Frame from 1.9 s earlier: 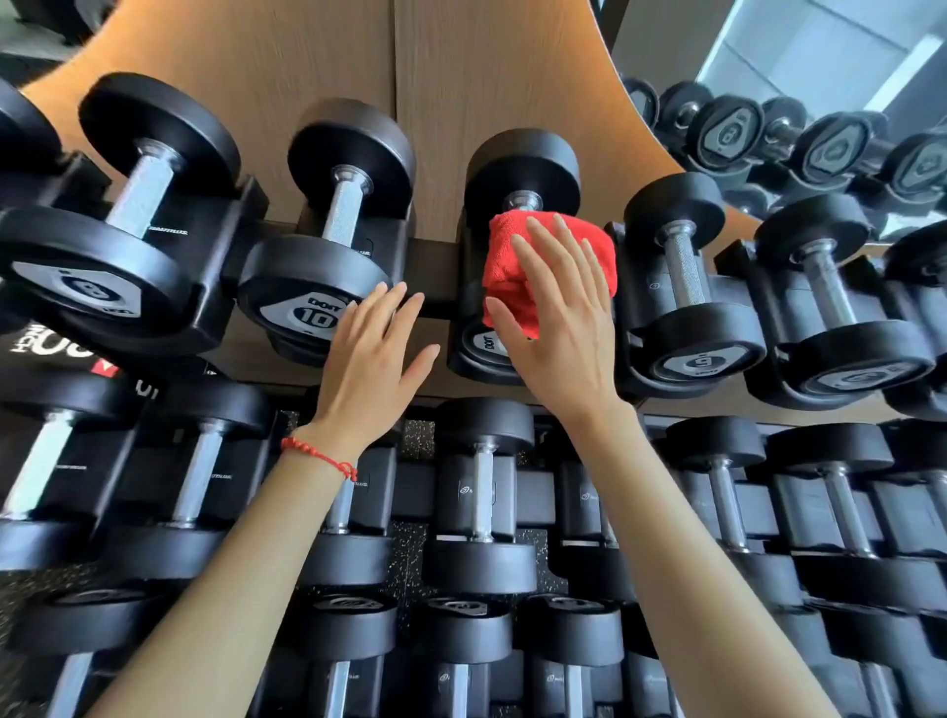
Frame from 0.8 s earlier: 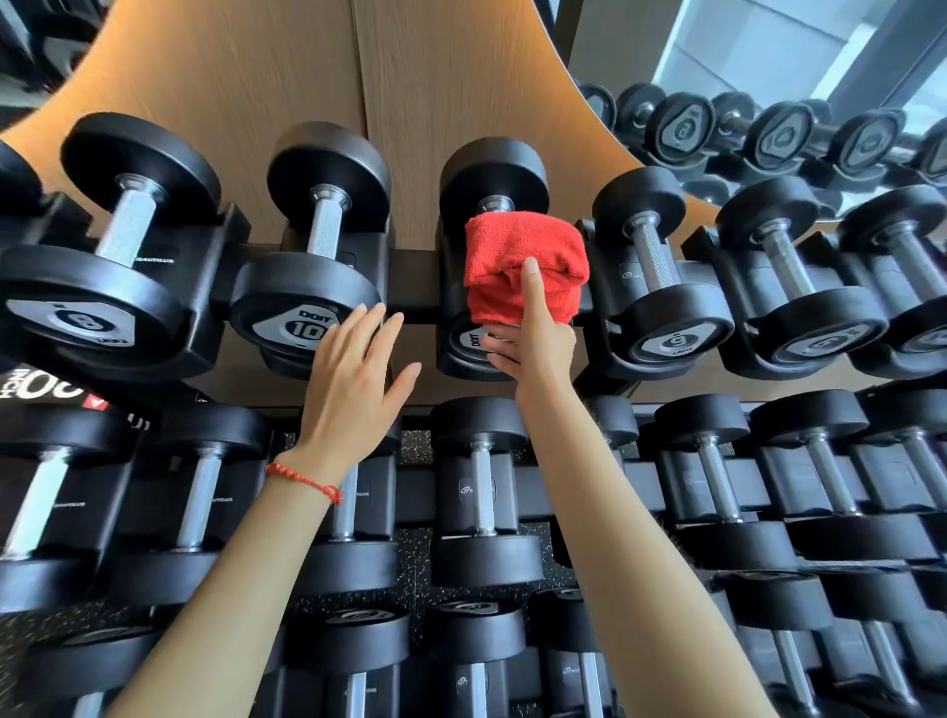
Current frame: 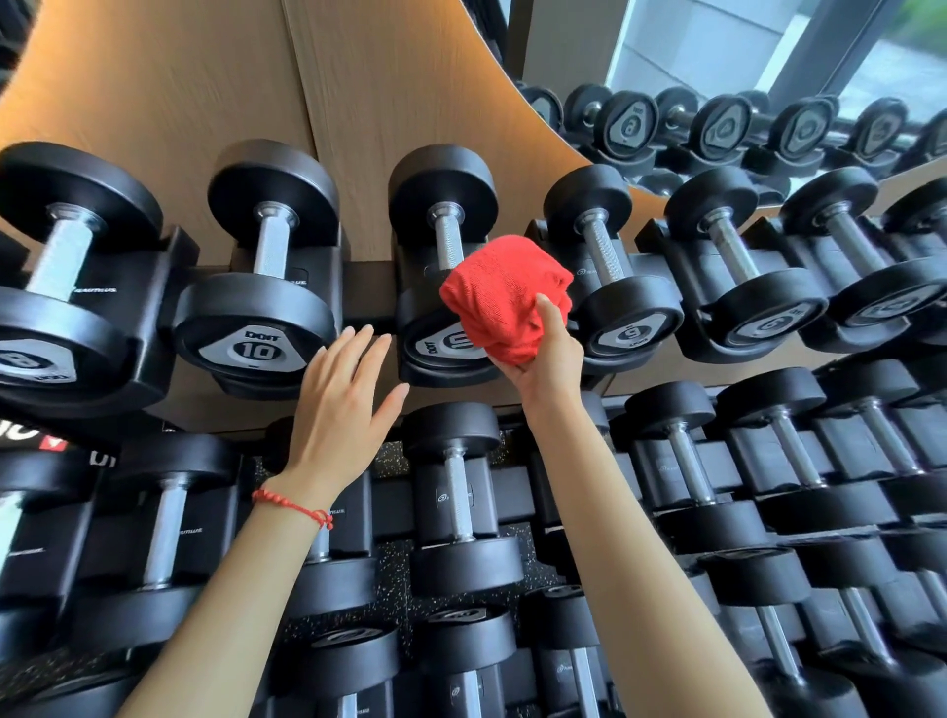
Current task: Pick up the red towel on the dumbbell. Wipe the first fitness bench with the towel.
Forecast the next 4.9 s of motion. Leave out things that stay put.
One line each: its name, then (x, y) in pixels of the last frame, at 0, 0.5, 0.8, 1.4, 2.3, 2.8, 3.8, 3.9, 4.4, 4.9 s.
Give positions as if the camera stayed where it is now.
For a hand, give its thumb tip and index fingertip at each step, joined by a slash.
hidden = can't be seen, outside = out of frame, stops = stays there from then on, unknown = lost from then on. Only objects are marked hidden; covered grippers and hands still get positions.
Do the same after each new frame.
red towel: (506, 296) (515, 297) (544, 359) (626, 622) outside outside outside outside outside outside
left hand: (402, 382)/(379, 347) (395, 395)/(376, 354) (420, 419)/(401, 375) (495, 627)/(492, 554) outside outside outside outside outside outside
right hand: (529, 298)/(526, 309) (512, 297)/(535, 297) (538, 369)/(562, 350) (618, 640)/(635, 631) outside outside outside outside outside outside

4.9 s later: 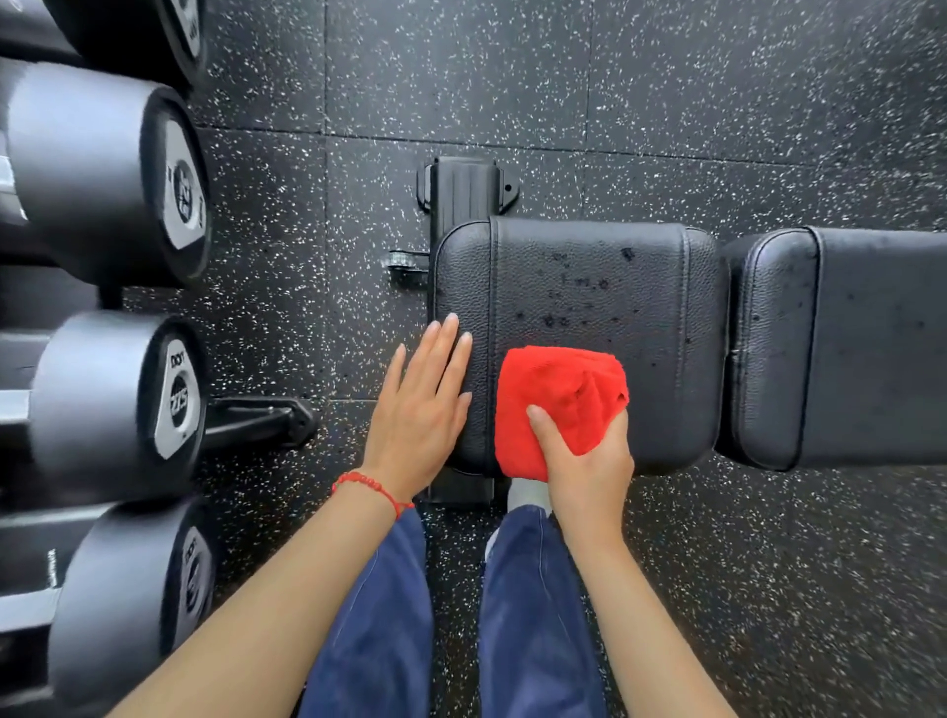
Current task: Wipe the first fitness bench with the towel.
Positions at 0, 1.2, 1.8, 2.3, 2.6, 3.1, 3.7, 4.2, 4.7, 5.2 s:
red towel: (559, 409) (584, 425) (616, 297) (625, 381) (637, 283) (651, 390) (656, 403) (650, 294) (663, 404) (691, 319)
left hand: (460, 386)/(459, 335) (495, 369)/(491, 316) (507, 367)/(498, 311) (541, 365)/(536, 308) (542, 364)/(536, 307) (543, 364)/(537, 307) (542, 364)/(536, 307) (540, 363)/(536, 304) (545, 363)/(539, 305) (540, 370)/(539, 321)
right hand: (525, 406)/(581, 379) (560, 424)/(605, 414) (606, 291)/(660, 285) (605, 375)/(645, 372) (628, 274)/(670, 276) (634, 383)/(675, 377) (646, 397)/(683, 375) (641, 286)/(677, 260) (657, 396)/(682, 372) (688, 309)/(724, 277)

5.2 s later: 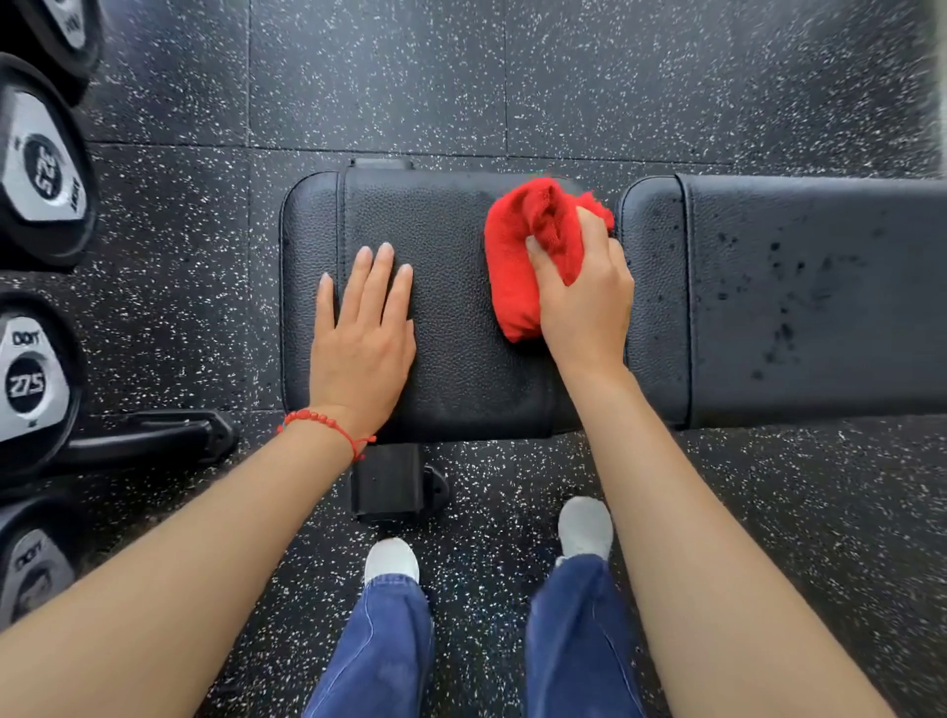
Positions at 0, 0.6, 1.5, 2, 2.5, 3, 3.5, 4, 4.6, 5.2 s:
red towel: (543, 252) (719, 326) (699, 316) (681, 257) (692, 282) (757, 300) (773, 213) (822, 340) (846, 233) (879, 264)
left hand: (400, 322)/(395, 269) (580, 330)/(561, 279) (571, 329)/(558, 272) (570, 331)/(558, 271) (574, 329)/(556, 277) (682, 301)/(655, 253) (682, 307)/(659, 256) (735, 304)/(717, 252) (737, 308)/(727, 257) (793, 305)/(779, 253)
right hand: (533, 237)/(571, 206) (698, 326)/(737, 289) (689, 298)/(702, 292) (684, 229)/(689, 245) (687, 251)/(699, 261) (762, 274)/(764, 284) (779, 184)/(790, 191) (824, 312)/(818, 322) (849, 213)/(863, 213) (890, 237)/(895, 237)

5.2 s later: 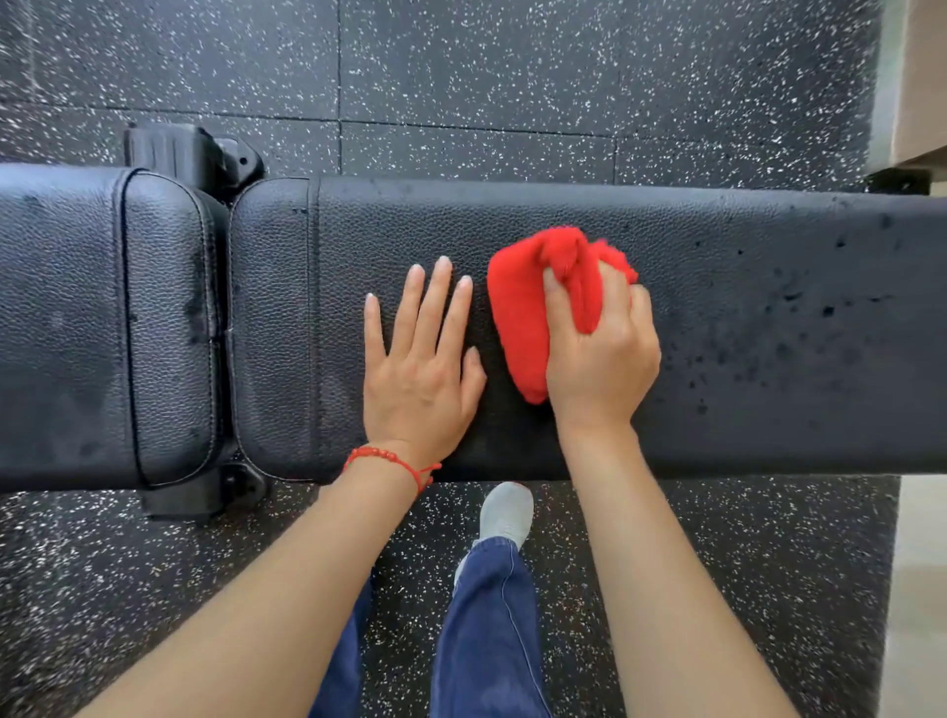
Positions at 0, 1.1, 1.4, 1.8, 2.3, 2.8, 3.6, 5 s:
red towel: (552, 302) (629, 255) (655, 390) (686, 315) (720, 379) (783, 254) (842, 240) (914, 375)
left hand: (465, 344)/(455, 278) (466, 339)/(454, 277) (505, 349)/(500, 292) (557, 362)/(550, 304) (558, 359)/(548, 302) (667, 351)/(663, 292) (719, 348)/(715, 290) (780, 338)/(768, 285)
right hand: (549, 271)/(583, 266) (637, 218)/(670, 215) (654, 364)/(672, 364) (687, 283)/(712, 278) (721, 354)/(734, 353) (808, 220)/(832, 211) (879, 206)/(891, 203) (930, 352)/(923, 351)

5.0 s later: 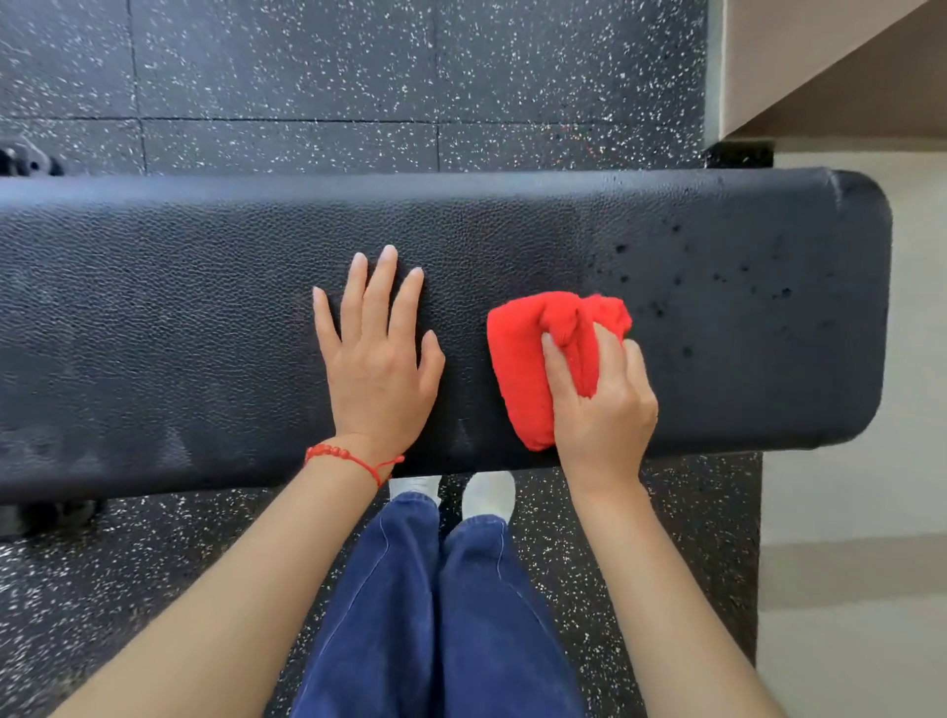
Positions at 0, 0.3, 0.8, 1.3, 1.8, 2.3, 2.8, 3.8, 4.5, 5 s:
red towel: (553, 360) (565, 369) (621, 305) (665, 274) (704, 393) (757, 213) (768, 388) (811, 366) (908, 175) (905, 258)
left hand: (421, 328)/(408, 272) (474, 332)/(479, 279) (490, 332)/(480, 277) (559, 326)/(546, 268) (570, 321)/(553, 265) (642, 306)/(631, 248) (640, 305)/(631, 248) (729, 259)/(720, 202) (819, 245)/(804, 192) (813, 244)/(806, 188)
right hand: (550, 335)/(576, 333) (559, 337)/(584, 329) (619, 282)/(642, 277) (668, 241)/(693, 230) (706, 372)/(719, 364) (776, 177)/(796, 169) (774, 365)/(783, 358) (815, 350)/(818, 346) outside/(920, 156) (936, 228)/(913, 251)

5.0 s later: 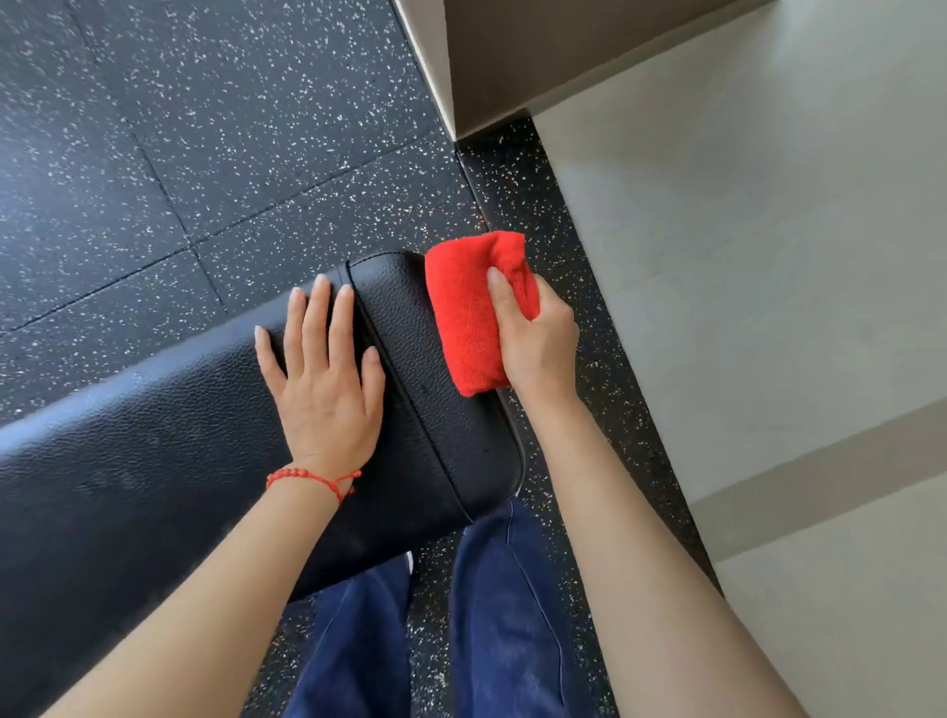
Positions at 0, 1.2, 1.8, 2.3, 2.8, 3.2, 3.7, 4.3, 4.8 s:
red towel: (479, 308) (539, 403) (515, 527) (424, 558) (442, 549) (357, 585) (287, 618) (199, 645) (197, 647)
left hand: (366, 343)/(340, 288) (428, 405)/(408, 340) (387, 489)/(404, 424) (339, 534)/(362, 474) (337, 539)/(361, 480) (311, 555)/(343, 502) (181, 622)/(220, 574) (137, 640)/(170, 595) (52, 674)/(83, 627)
right hand: (491, 269)/(490, 295) (553, 375)/(549, 399) (538, 534)/(531, 530) (447, 567)/(447, 557) (468, 552)/(452, 554) (378, 592)/(380, 582) (311, 623)/(312, 611) (220, 646)/(225, 635) (214, 660)/(220, 642)

